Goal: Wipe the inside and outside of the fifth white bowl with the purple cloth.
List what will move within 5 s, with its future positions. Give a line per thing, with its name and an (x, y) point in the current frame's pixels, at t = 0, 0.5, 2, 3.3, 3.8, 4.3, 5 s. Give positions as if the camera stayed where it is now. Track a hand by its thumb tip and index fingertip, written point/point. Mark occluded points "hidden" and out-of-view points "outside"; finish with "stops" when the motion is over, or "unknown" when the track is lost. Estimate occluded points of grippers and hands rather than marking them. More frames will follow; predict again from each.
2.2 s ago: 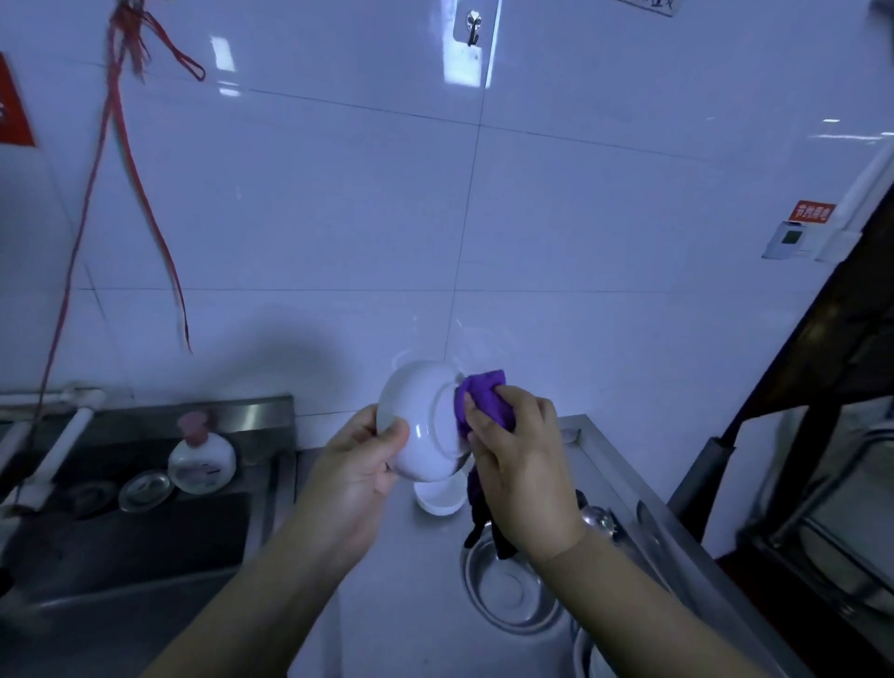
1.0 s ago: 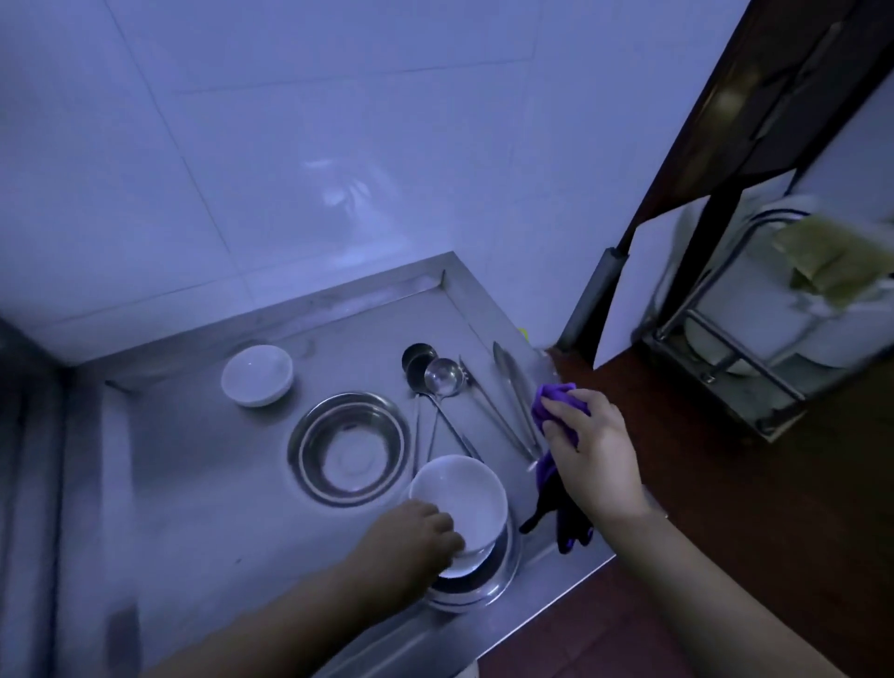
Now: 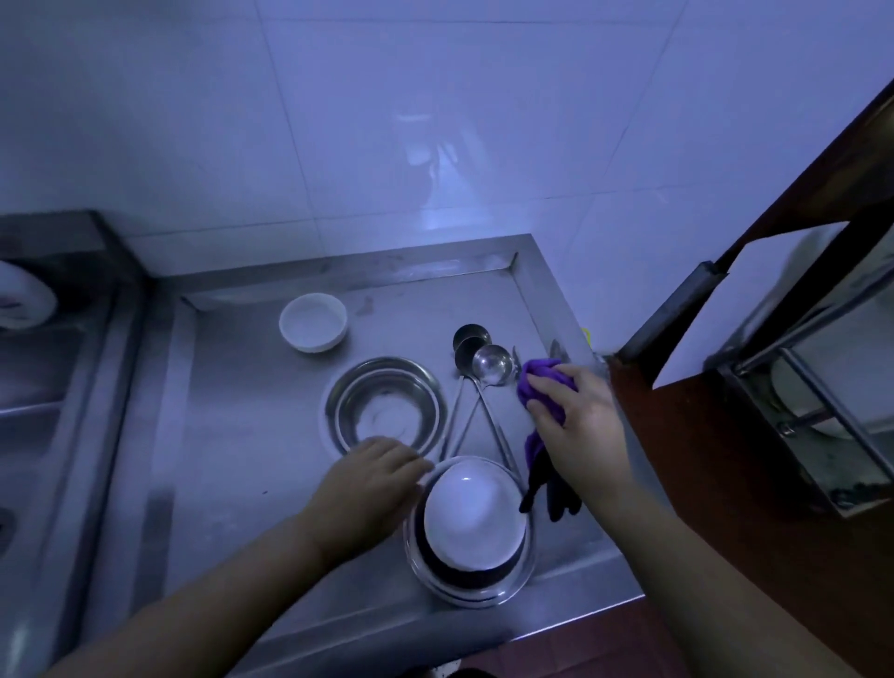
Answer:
white bowl: (313, 322) (312, 321) (139, 222) outside outside outside outside
purple cloth: (542, 419) (401, 326) (185, 303) outside outside outside outside
left hand: (418, 487)/(426, 474) (281, 340)/(279, 347) outside outside outside outside outside
right hand: (535, 406)/(532, 381) (394, 327)/(391, 304) (137, 199)/(156, 197) outside outside outside outside

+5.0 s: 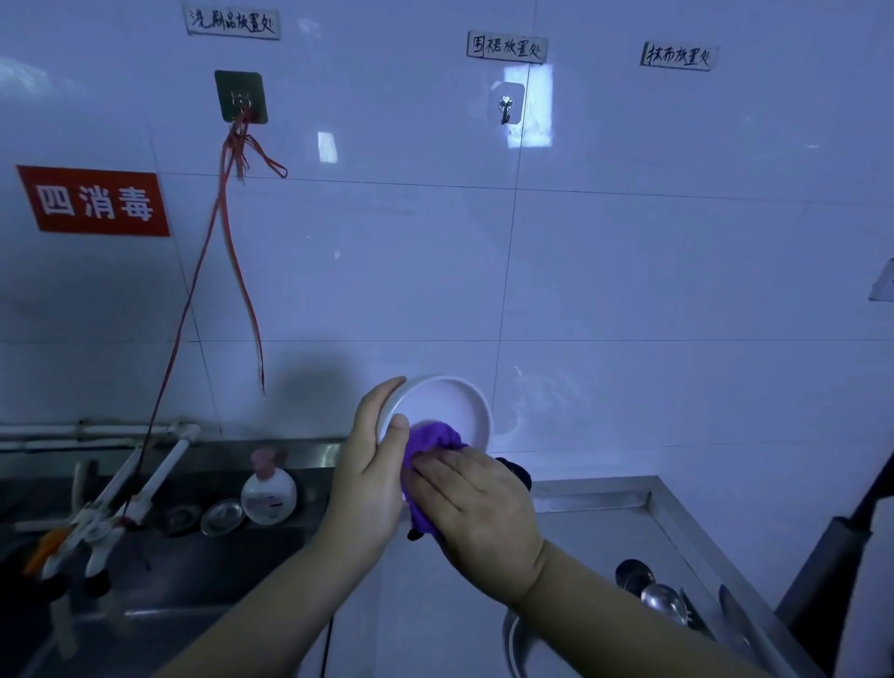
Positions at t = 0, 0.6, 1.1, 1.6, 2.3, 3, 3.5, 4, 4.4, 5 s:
white bowl: (436, 426) (444, 423) (446, 440) (450, 473) (447, 460) (447, 447) (430, 476) (441, 475) (458, 467) (458, 463)
purple cloth: (430, 459) (426, 466) (446, 468) (456, 492) (445, 491) (435, 490) (450, 502) (466, 498) (499, 440) (477, 395)
left hand: (402, 415)/(413, 380) (407, 410)/(433, 375) (420, 432)/(436, 380) (426, 459)/(454, 421) (409, 457)/(435, 401) (407, 448)/(427, 418) (416, 450)/(414, 408) (402, 522)/(393, 535) (450, 489)/(461, 479) (451, 471)/(473, 453)
right hand: (421, 481)/(409, 468) (416, 485)/(399, 462) (453, 474)/(433, 469) (462, 497)/(444, 493) (451, 495)/(434, 487) (438, 495)/(421, 484) (471, 512)/(451, 519) (487, 514)/(462, 505) (482, 436)/(486, 388) (485, 413)/(455, 395)

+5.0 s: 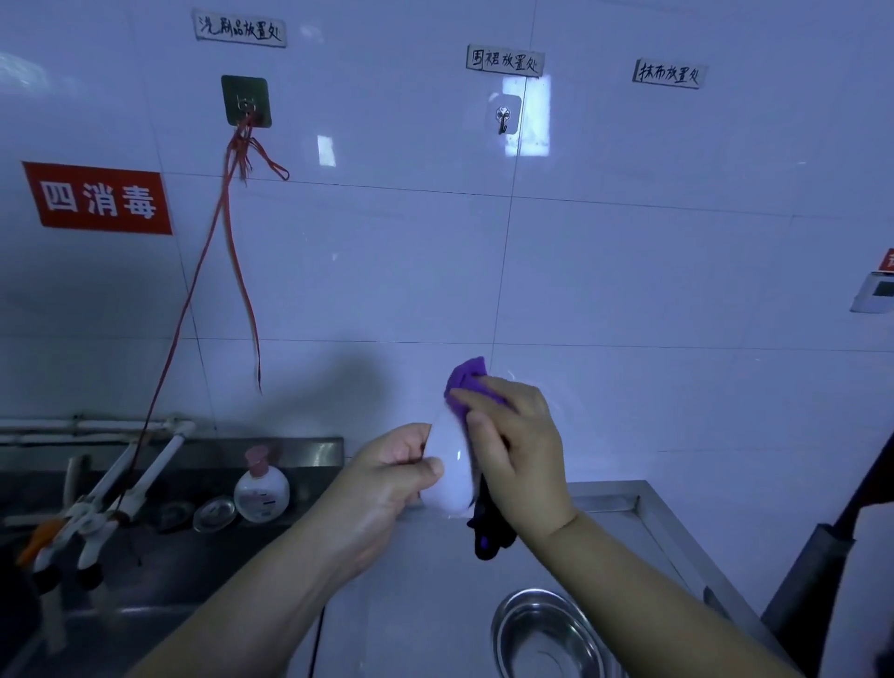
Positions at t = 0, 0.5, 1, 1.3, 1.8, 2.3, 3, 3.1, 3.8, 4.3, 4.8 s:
white bowl: (450, 456) (441, 423) (431, 392) (440, 415) (437, 412) (451, 441) (449, 401) (452, 406) (451, 417) (459, 431) (437, 468)
purple cloth: (469, 391) (490, 421) (472, 436) (485, 413) (512, 406) (485, 448) (498, 461) (500, 463) (472, 437) (510, 480) (521, 542)
left hand: (443, 463)/(464, 448) (420, 440)/(440, 415) (393, 404)/(412, 387) (414, 425)/(435, 402) (418, 430)/(429, 407) (439, 448)/(463, 444) (418, 404)/(433, 382) (421, 408)/(433, 390) (428, 424)/(445, 420) (417, 430)/(441, 409) (404, 417)/(424, 430)
right hand: (476, 408)/(448, 391) (491, 400)/(488, 364) (480, 447)/(460, 443) (483, 420)/(467, 400) (516, 407)/(502, 389) (495, 378)/(463, 371) (517, 405)/(505, 372) (519, 399)/(501, 367) (454, 457)/(437, 439) (526, 415)/(507, 399) (455, 513)/(475, 479)

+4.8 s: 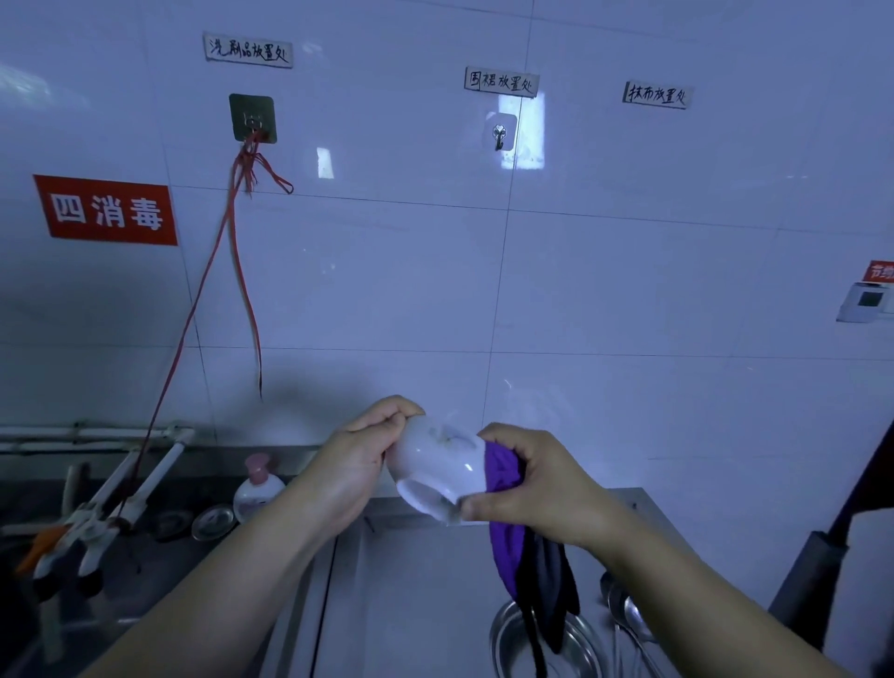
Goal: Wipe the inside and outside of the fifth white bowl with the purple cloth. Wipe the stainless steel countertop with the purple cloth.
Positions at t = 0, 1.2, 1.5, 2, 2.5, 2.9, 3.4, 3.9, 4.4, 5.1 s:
white bowl: (439, 468) (404, 476) (390, 479) (338, 503) (375, 483) (361, 510) (358, 522) (400, 534) (600, 608) outside
purple cloth: (520, 538) (415, 489) (399, 488) (348, 532) (394, 507) (378, 533) (403, 491) (412, 523) (703, 608) outside
left hand: (407, 420)/(426, 432) (384, 463)/(393, 428) (378, 475)/(389, 430) (319, 479)/(349, 446) (348, 489)/(358, 429) (335, 494)/(363, 458) (327, 522)/(344, 519) (395, 590)/(384, 587) (562, 627)/(575, 627) outside
right hand: (456, 511)/(475, 479) (423, 527)/(423, 486) (406, 508)/(399, 471) (355, 595)/(321, 553) (377, 525)/(372, 527) (365, 556)/(356, 545) (421, 496)/(403, 464) (398, 548)/(393, 496) (702, 561)/(690, 541) (842, 648)/(824, 628)

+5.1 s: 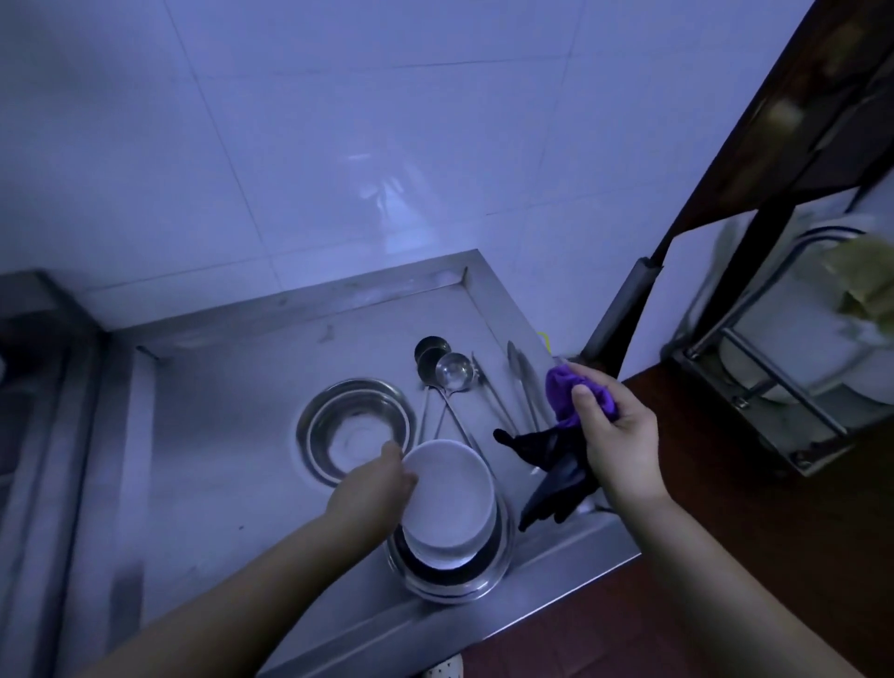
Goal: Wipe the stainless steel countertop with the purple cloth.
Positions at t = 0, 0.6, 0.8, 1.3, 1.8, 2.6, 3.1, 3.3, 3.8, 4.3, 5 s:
purple cloth: (566, 433) (547, 423) (514, 401) (336, 380) (147, 483) outside (152, 641) (165, 624) (166, 522) (174, 457) (171, 385)
left hand: (408, 467)/(397, 463) (430, 479)/(404, 469) (418, 441)/(393, 435) (305, 344)/(290, 328) (112, 429)/(77, 436) (104, 652)/(68, 660) (80, 665)/(82, 623) outside/(74, 636) (72, 552)/(71, 526) (88, 479)/(81, 463) (109, 485)/(87, 462)
right hand: (575, 388)/(565, 372) (546, 389)/(539, 368) (506, 373)/(499, 346) (322, 363)/(312, 298) (205, 445)/(183, 436) (179, 635)/(184, 630) outside/(121, 659) outside/(106, 642) (128, 567)/(119, 520) (138, 491)/(135, 456) (132, 407)/(129, 374)

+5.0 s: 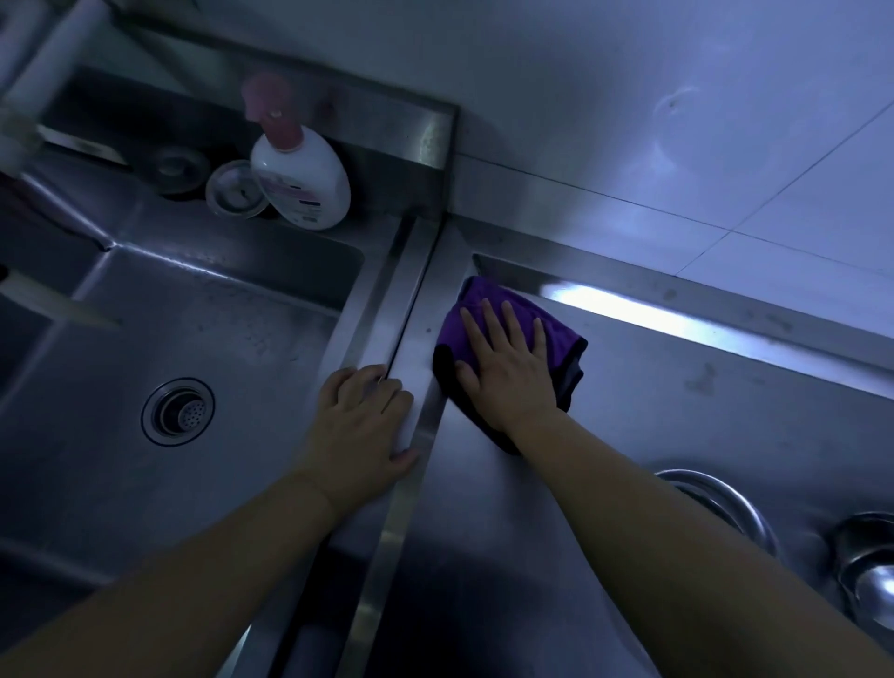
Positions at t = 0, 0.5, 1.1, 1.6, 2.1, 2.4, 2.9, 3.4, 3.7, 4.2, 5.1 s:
purple cloth: (508, 356) (520, 337) (595, 371) (565, 458) (522, 658) outside outside (442, 542) (436, 428) outside (458, 369)
left hand: (406, 460)/(394, 410) (409, 461)/(395, 415) (416, 454)/(396, 417) (406, 463)/(389, 426) (394, 477)/(400, 462) (437, 616)/(426, 593) (323, 647)/(341, 609) (304, 592)/(320, 547) (294, 565)/(306, 521) (252, 563)/(266, 523) (415, 474)/(419, 410)
right hand: (457, 358)/(468, 307) (477, 327)/(493, 284) (570, 347)/(627, 323) (522, 434)/(586, 395) (468, 618)/(542, 560) outside/(590, 651) outside (400, 520)/(436, 460) (388, 414)/(417, 357) outside/(300, 658) (415, 369)/(427, 313)

